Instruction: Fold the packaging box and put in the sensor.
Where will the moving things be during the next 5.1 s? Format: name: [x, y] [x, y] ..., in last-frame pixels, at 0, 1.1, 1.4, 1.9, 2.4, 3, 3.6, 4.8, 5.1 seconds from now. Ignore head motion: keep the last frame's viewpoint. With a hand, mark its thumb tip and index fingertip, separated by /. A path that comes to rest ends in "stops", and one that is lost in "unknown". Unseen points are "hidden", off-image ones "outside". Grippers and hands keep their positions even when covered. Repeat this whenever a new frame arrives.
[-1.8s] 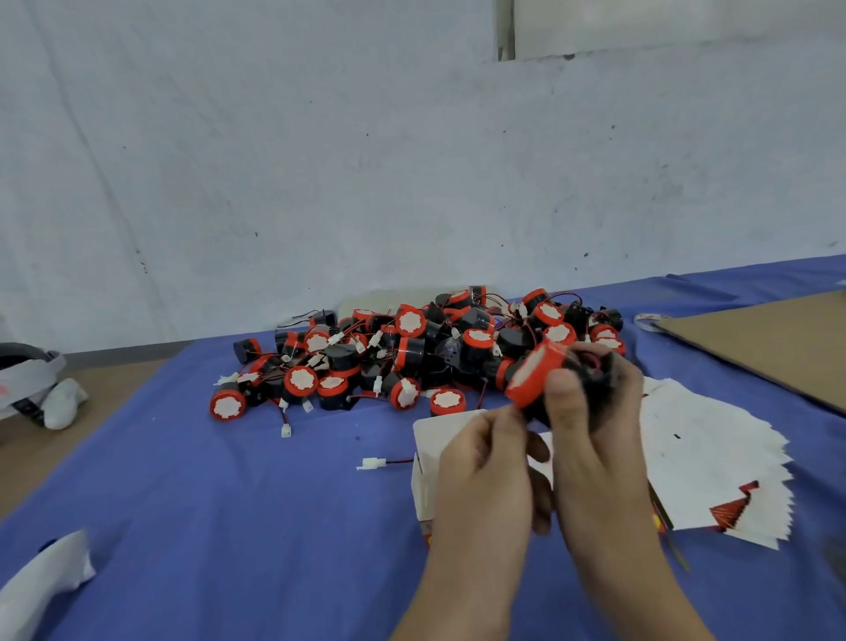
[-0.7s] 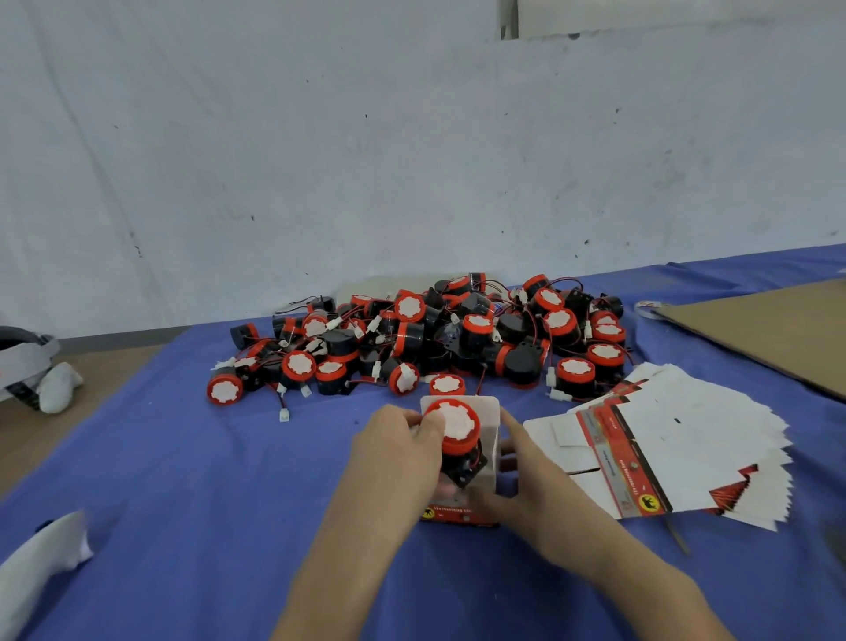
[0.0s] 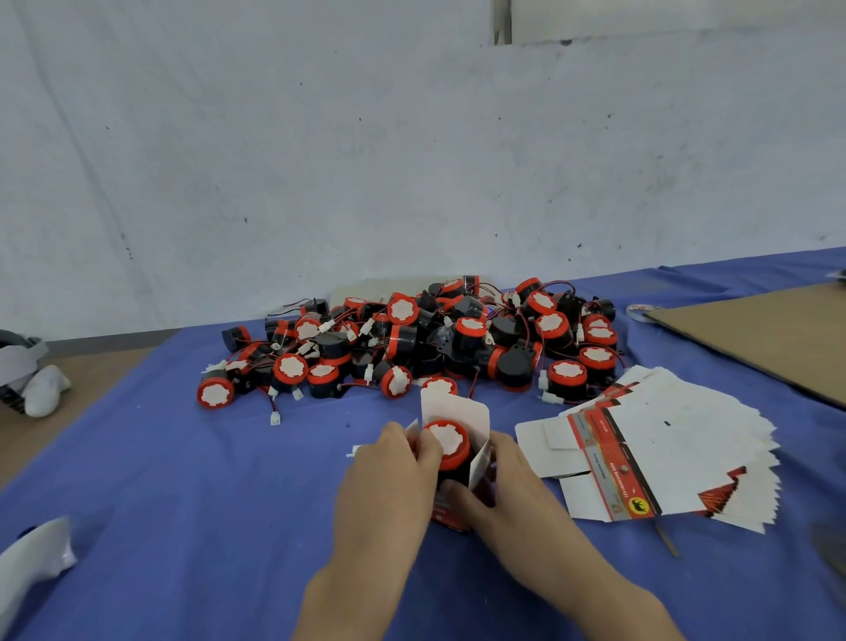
red and black round sensor: [447, 451] [462, 472] [469, 473] [463, 477] [464, 479] [469, 494] hidden hidden hidden
red and white packaging box: [460, 482] [462, 473] [473, 477] [466, 482] [465, 485] [470, 504] [466, 518] [462, 524] [459, 526]
left hand: [423, 425]/[415, 457] [428, 464]/[439, 461] [444, 468]/[467, 442] [407, 506]/[463, 452] [443, 465]/[429, 479] [426, 455]/[433, 446] [409, 478]/[457, 481] [445, 513]/[449, 498] [446, 523]/[446, 503]
right hand: [440, 479]/[456, 429] [473, 461]/[471, 416] [495, 455]/[489, 446] [491, 457]/[486, 447] [487, 455]/[484, 451] [490, 444]/[484, 415] [513, 480]/[471, 469] [489, 527]/[459, 485] [482, 538]/[451, 487]

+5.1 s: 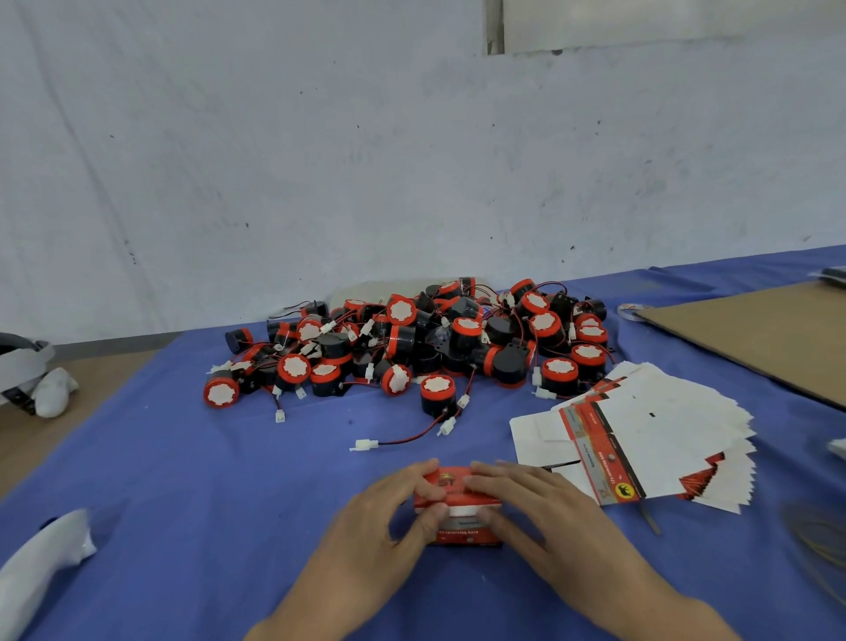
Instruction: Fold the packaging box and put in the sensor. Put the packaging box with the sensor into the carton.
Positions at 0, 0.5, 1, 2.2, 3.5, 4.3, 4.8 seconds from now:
red and white packaging box: [457, 506] [459, 506] [459, 508] [463, 435] [541, 445] hidden hidden
left hand: [445, 506]/[445, 490] [451, 520]/[462, 496] [451, 519]/[460, 500] [416, 394]/[453, 395] [479, 402]/[512, 400] [469, 396]/[490, 407] [418, 450]/[428, 459]
right hand: [479, 518]/[449, 475] [474, 524]/[449, 492] [479, 523]/[451, 505] [496, 394]/[467, 417] [608, 400]/[564, 372] [608, 445]/[593, 412] [585, 448]/[624, 401]

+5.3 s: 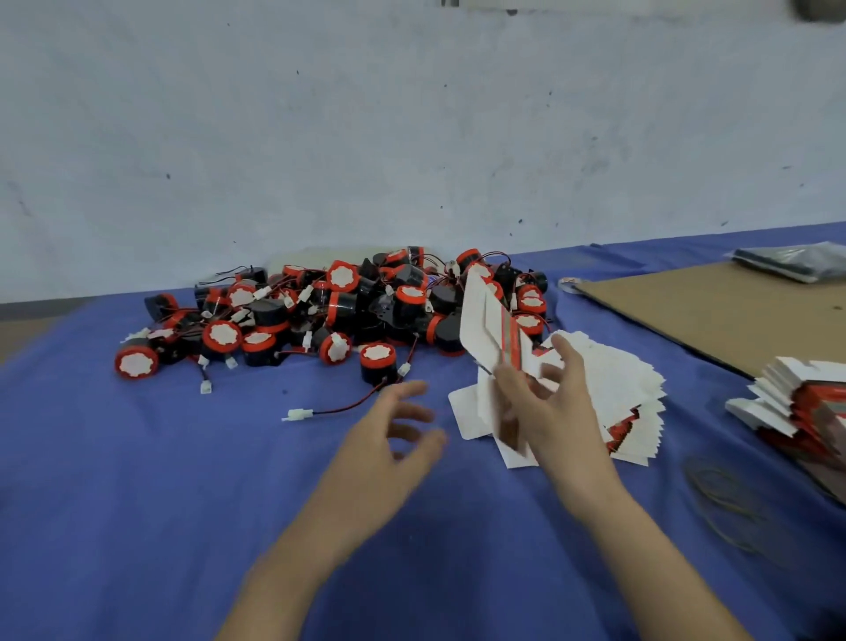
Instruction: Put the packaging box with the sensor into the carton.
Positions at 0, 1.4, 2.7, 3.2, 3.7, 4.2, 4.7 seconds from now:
red and white packaging box: [502, 346] [420, 410] [459, 370] [397, 384] [411, 466] [423, 419] [402, 431]
left hand: [440, 425]/[432, 385] [380, 368]/[371, 332] [478, 438]/[423, 352] [373, 363]/[412, 384] [390, 390]/[444, 453] [447, 386]/[440, 340] [412, 381]/[419, 362]
right hand: [500, 360]/[549, 326] [459, 373]/[417, 386] [480, 360]/[492, 365] [476, 362]/[469, 318] [399, 540]/[394, 377] [470, 382]/[438, 333] [424, 392]/[398, 370]

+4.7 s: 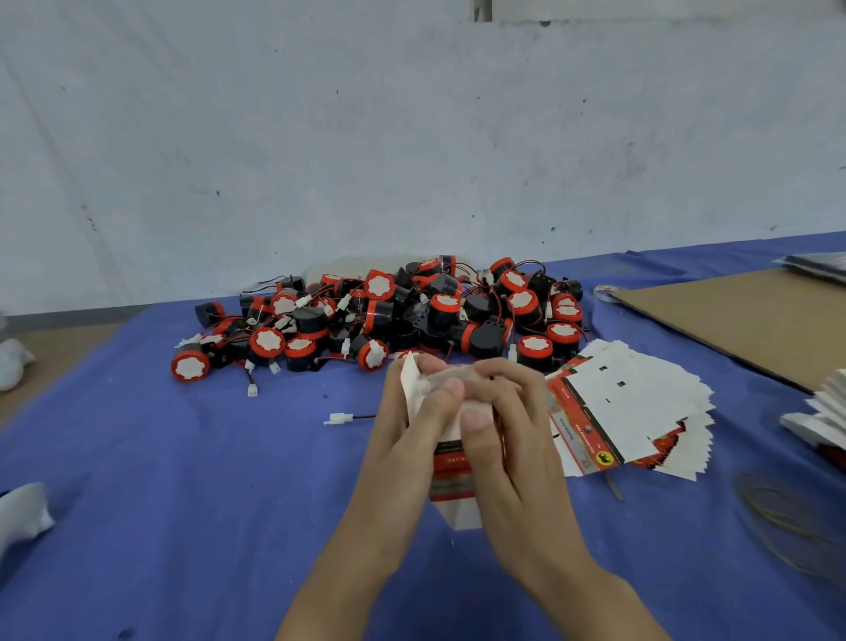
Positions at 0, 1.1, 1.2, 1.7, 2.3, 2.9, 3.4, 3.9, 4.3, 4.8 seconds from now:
red and white packaging box: [452, 436] [485, 437] [487, 435] [477, 436] [443, 455] [460, 467] stops
red and black round sensor: [407, 357] [407, 357] [407, 357] [407, 357] [407, 357] [407, 357] [424, 365] [459, 309] [487, 400] [529, 366]
left hand: [461, 387]/[465, 370] [499, 413]/[487, 379] [473, 389]/[495, 382] [439, 382]/[482, 398] [470, 495]/[511, 409] [364, 348]/[365, 338] [415, 392]/[420, 407] [421, 266]/[425, 284] [449, 321]/[451, 334] [474, 371]/[493, 361]
right hand: [475, 399]/[446, 377] [468, 427]/[476, 358] [487, 414]/[488, 350] [483, 427]/[472, 362] [515, 457]/[485, 426] [522, 404]/[508, 366] [536, 383]/[524, 348] [548, 331]/[532, 306] [494, 351]/[447, 352] [543, 328]/[494, 345]

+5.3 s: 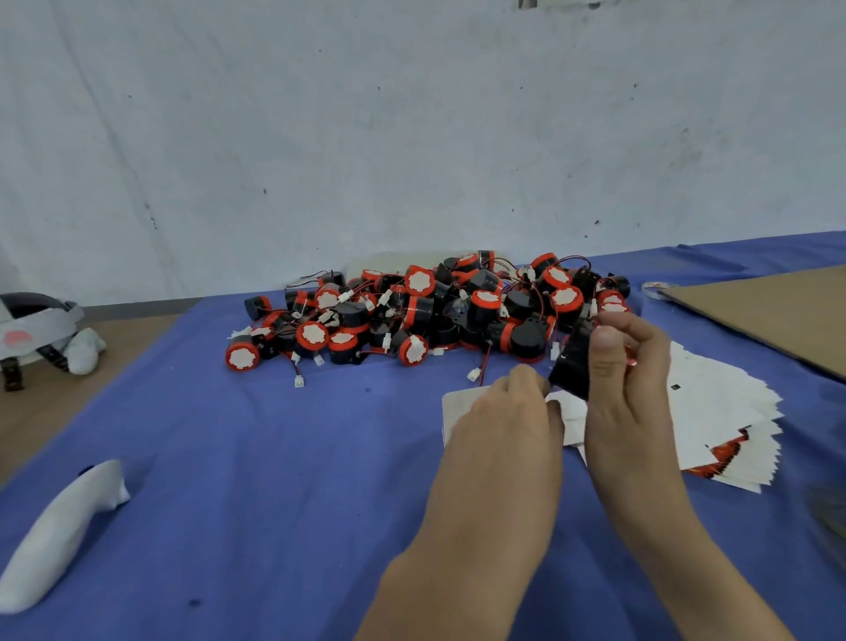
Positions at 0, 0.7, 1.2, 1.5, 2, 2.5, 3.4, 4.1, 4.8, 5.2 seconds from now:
red and white packaging box: [459, 416] [459, 416] [459, 416] [459, 416] [459, 416] [494, 474] [488, 456] [480, 457] stops
red and black round sensor: [586, 359] [590, 368] [572, 371] [578, 370] [567, 387] [482, 416] [482, 459] stops
left hand: [538, 394]/[546, 392] [556, 393]/[569, 320] [548, 392]/[551, 330] [556, 388]/[561, 317] [553, 389]/[563, 342] [470, 385]/[478, 365] [474, 440]/[483, 427] [452, 424]/[466, 410] [449, 430]/[466, 424] [438, 431]/[459, 434]
right hand: [608, 332]/[597, 316] [611, 339]/[599, 341] [576, 358]/[567, 338] [585, 349]/[567, 336] [584, 346]/[549, 343] [506, 484]/[535, 374] [479, 455]/[497, 418] [484, 447]/[488, 435] [487, 448]/[486, 429] [484, 452]/[479, 425]

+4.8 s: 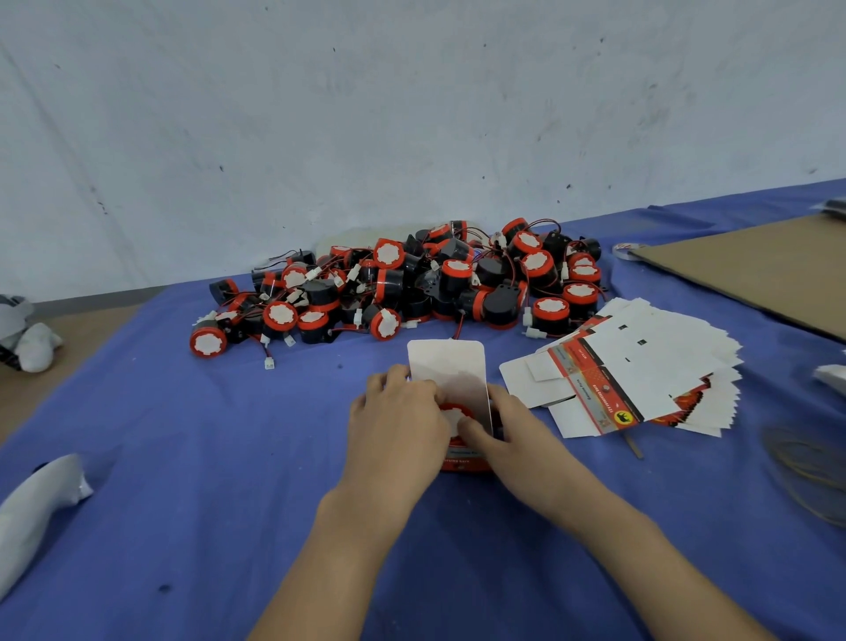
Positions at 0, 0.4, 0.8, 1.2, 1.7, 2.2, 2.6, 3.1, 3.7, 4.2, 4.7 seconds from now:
red and white packaging box: [456, 422] [450, 422] [453, 422] [464, 402] [445, 406] [436, 409] [457, 409] [448, 406] [452, 406] [441, 406] [453, 404]
red and black round sensor: [453, 422] [449, 425] [452, 428] [468, 413] [450, 419] [443, 422] [460, 415] [454, 412] [456, 413] [445, 411] [457, 410]
left hand: [419, 398]/[437, 392] [408, 400]/[430, 402] [413, 402]/[436, 407] [420, 389]/[444, 387] [410, 406]/[444, 368] [413, 408]/[445, 371] [414, 398]/[424, 394] [418, 410]/[423, 385] [414, 417]/[453, 366] [393, 412]/[406, 369] [401, 409]/[409, 390]
right hand: [457, 413]/[456, 395] [454, 417]/[449, 392] [457, 418]/[439, 384] [490, 403]/[473, 372] [474, 405]/[449, 372] [462, 418]/[443, 373] [485, 396]/[462, 382] [477, 404]/[462, 375] [478, 400]/[459, 381] [461, 405]/[451, 368] [447, 404]/[456, 384]

